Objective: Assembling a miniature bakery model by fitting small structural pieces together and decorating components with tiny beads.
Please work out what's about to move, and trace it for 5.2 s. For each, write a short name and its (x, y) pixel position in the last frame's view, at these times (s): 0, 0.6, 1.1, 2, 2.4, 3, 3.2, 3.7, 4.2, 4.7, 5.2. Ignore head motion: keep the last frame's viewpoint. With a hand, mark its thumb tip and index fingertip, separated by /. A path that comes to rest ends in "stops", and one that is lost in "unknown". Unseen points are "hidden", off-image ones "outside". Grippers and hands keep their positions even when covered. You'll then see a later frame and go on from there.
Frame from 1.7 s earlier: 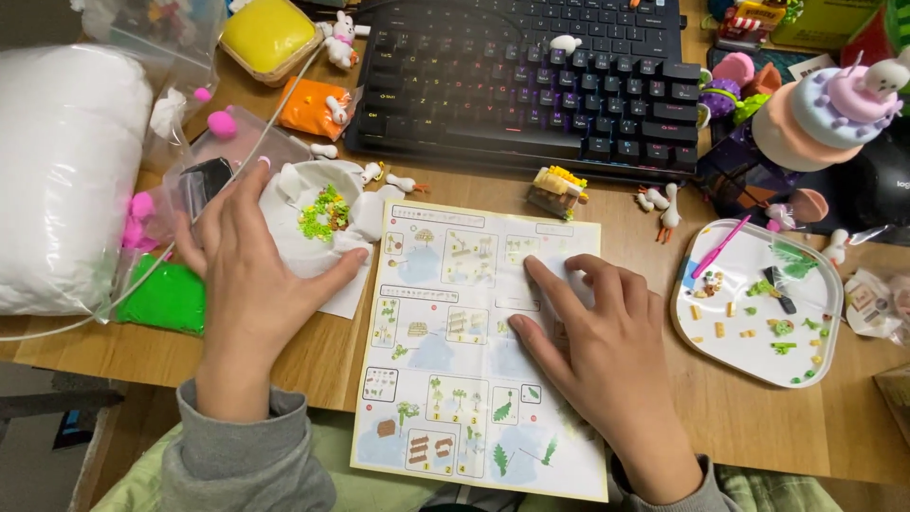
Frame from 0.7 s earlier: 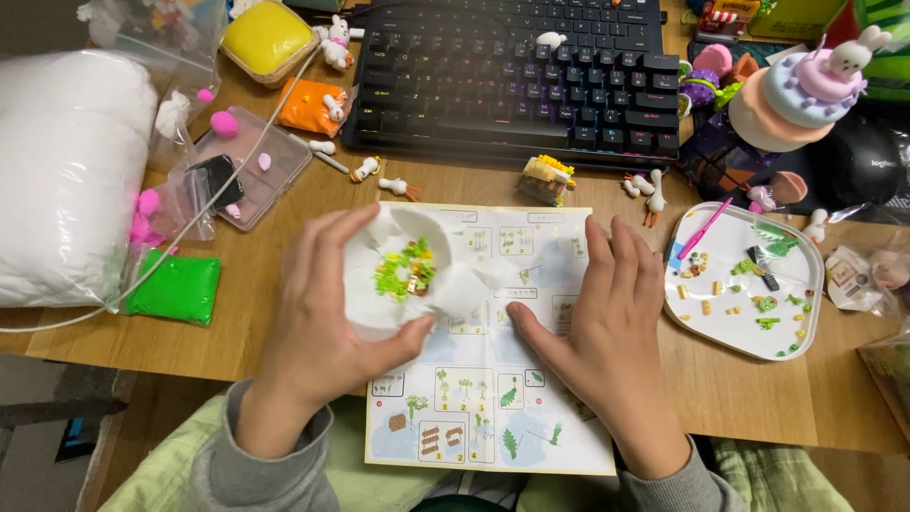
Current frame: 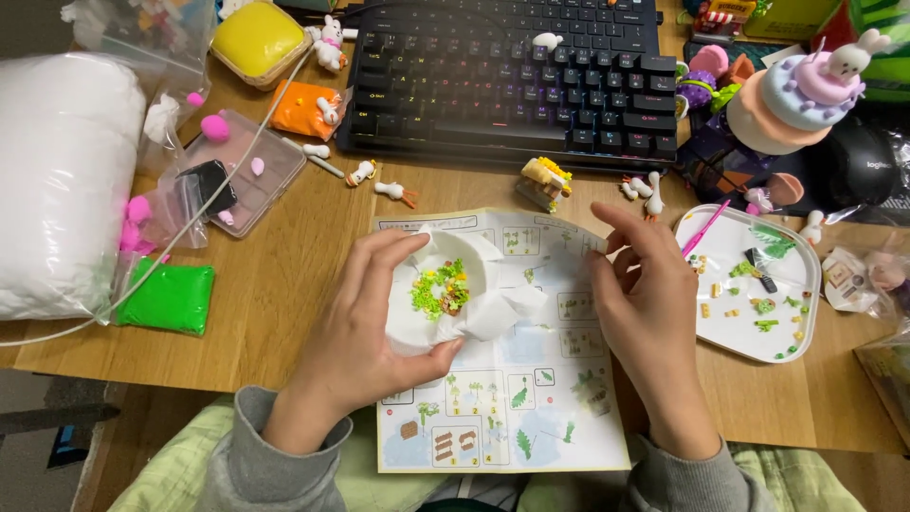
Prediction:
right hand: (600, 261)/(593, 209) (594, 269)/(593, 242) (547, 313)/(536, 283) (567, 314)/(550, 296) (466, 312)/(462, 297) (454, 310)/(447, 302) (455, 301)/(460, 307) (457, 295)/(465, 308) (459, 299)/(461, 302) (451, 291)/(458, 294) (454, 298)/(466, 300)

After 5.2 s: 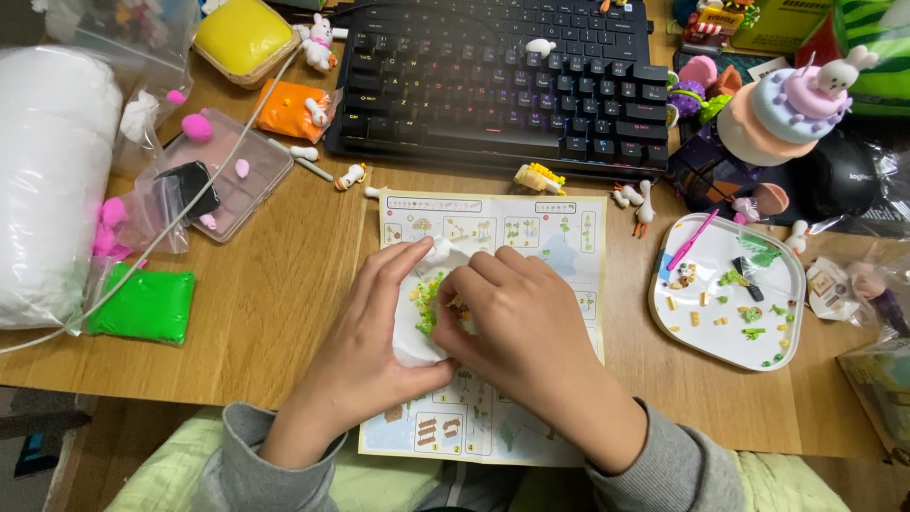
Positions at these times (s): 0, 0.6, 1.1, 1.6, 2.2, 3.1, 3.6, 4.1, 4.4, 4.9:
white tissue-lined bowl of tiny pieces: (428, 303) (444, 302) stops
left hand: (440, 361)/(429, 245) (463, 359)/(429, 244) stops
right hand: (447, 303)/(460, 305) (547, 281)/(550, 315) (540, 289)/(534, 283) (546, 285)/(540, 279) (544, 285)/(547, 277) (527, 291)/(527, 280) (551, 280)/(537, 263) (549, 286)/(538, 259) (540, 300)/(537, 265) (578, 333)/(567, 312)

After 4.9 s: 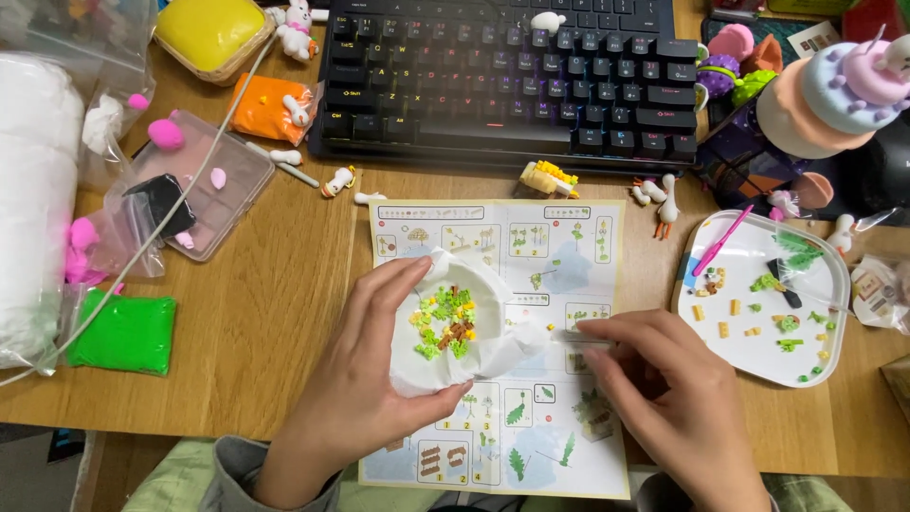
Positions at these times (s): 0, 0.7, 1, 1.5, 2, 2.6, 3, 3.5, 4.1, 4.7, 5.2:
tiny yellow bead: (550, 327) hidden hidden hidden (517, 304) (517, 306) hidden hidden hidden hidden hidden
left hand: (461, 387)/(425, 266) (464, 387)/(425, 267) (464, 388)/(424, 270) (464, 389)/(425, 268) (461, 391)/(425, 270) (464, 392)/(424, 272) (463, 396)/(424, 276) (461, 394)/(424, 275) (455, 396)/(418, 269) (444, 387)/(403, 259) (450, 383)/(402, 253)
right hand: (593, 356)/(580, 331) (558, 335)/(559, 328) (552, 342)/(554, 331) (519, 310)/(524, 304) (523, 315)/(521, 301) (529, 332)/(531, 301) (528, 328)/(529, 300) (534, 324)/(533, 302) (877, 363)/(867, 344) (880, 381)/(861, 359) (886, 387)/(869, 352)

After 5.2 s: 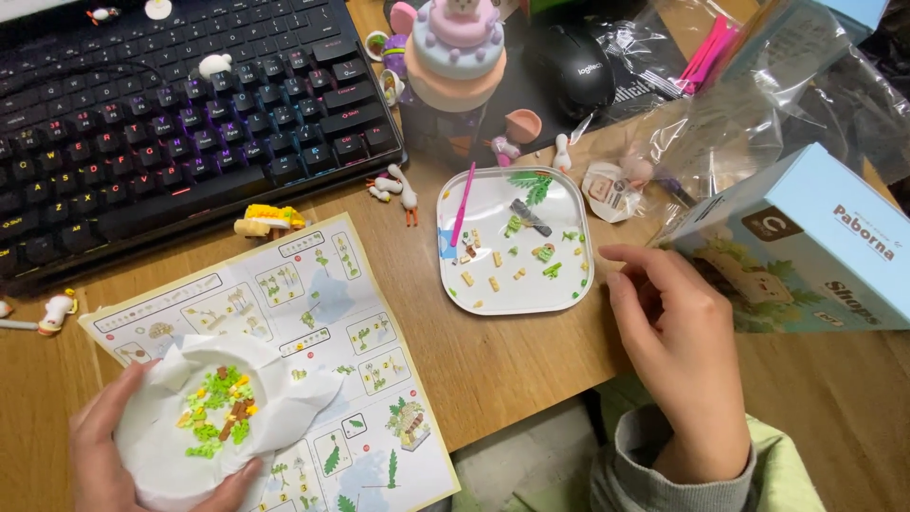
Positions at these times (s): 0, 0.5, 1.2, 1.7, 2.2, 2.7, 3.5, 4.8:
white tissue-lined bowl of tiny pieces: (206, 417) (207, 416) (212, 414) (198, 422) (179, 445) (176, 435) (156, 453) (188, 431)
left hand: (262, 461)/(131, 364) (263, 464)/(134, 367) (260, 466)/(136, 369) (253, 464)/(126, 378) (241, 485)/(107, 393) (238, 483)/(113, 382) (225, 482)/(92, 395) (246, 480)/(117, 385)
right hand: (620, 280)/(602, 254) (585, 286)/(565, 265) (583, 297)/(543, 283) (325, 333)/(273, 334) (174, 356)/(164, 367) (217, 428)/(204, 425) (219, 419)/(242, 414) (288, 336)/(301, 330)

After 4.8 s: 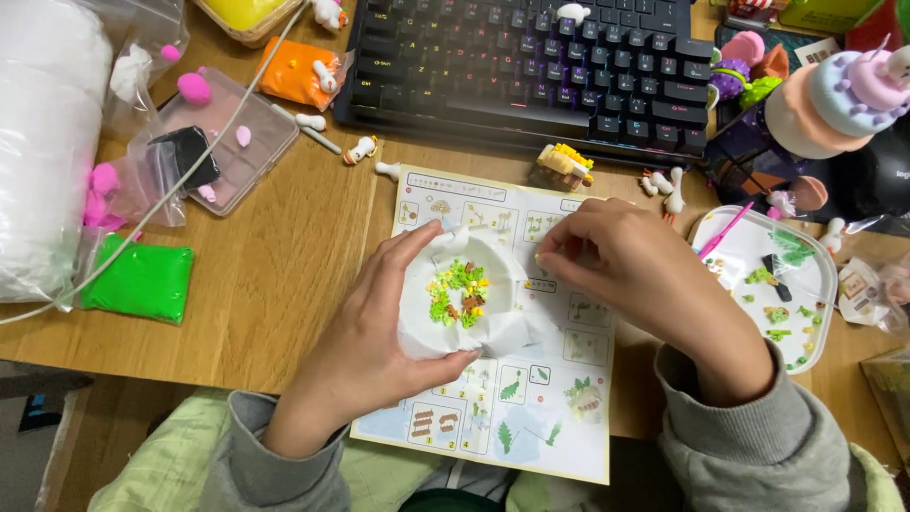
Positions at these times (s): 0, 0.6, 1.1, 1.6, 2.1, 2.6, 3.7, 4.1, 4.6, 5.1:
illustrated instruction sheet: (502, 348) (502, 348) (502, 348) (502, 348) (502, 348) (502, 348) (502, 348) (495, 337) stops
left hand: (472, 356)/(433, 228) (474, 349)/(439, 224) (474, 350)/(439, 226) (475, 351)/(440, 226) (473, 352)/(439, 227) (474, 350)/(439, 227) (475, 348)/(438, 224) (460, 340)/(409, 211) (460, 349)/(413, 217) (463, 354)/(419, 220)
right hand: (543, 261)/(546, 262) (543, 273)/(546, 271) (537, 269)/(542, 266) (544, 271)/(545, 265) (546, 254)/(545, 247) (583, 256)/(575, 253) (586, 295)/(583, 284) (561, 315)/(551, 293) (553, 300)/(553, 290) (556, 297)/(556, 290)

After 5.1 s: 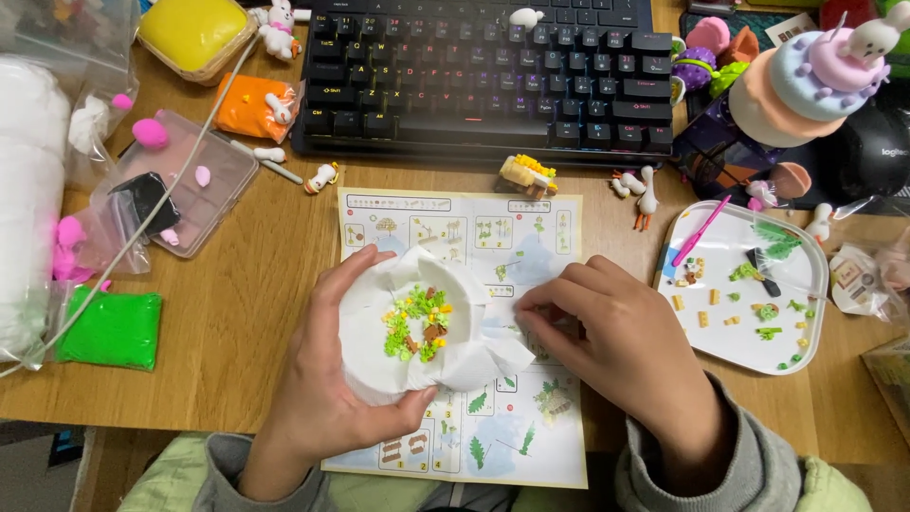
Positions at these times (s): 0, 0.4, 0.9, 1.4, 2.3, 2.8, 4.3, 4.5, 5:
left hand: (429, 388)/(369, 256) (429, 396)/(376, 260) (421, 402)/(366, 268) (409, 398)/(374, 264) (418, 399)/(377, 262) stops
right hand: (526, 318)/(525, 311) (520, 318)/(520, 312) (461, 318)/(451, 308) (431, 356)/(393, 351) (435, 330)/(400, 302) (439, 326)/(426, 337) (441, 334)/(401, 304) (443, 360)/(397, 342) (449, 356)/(421, 356)

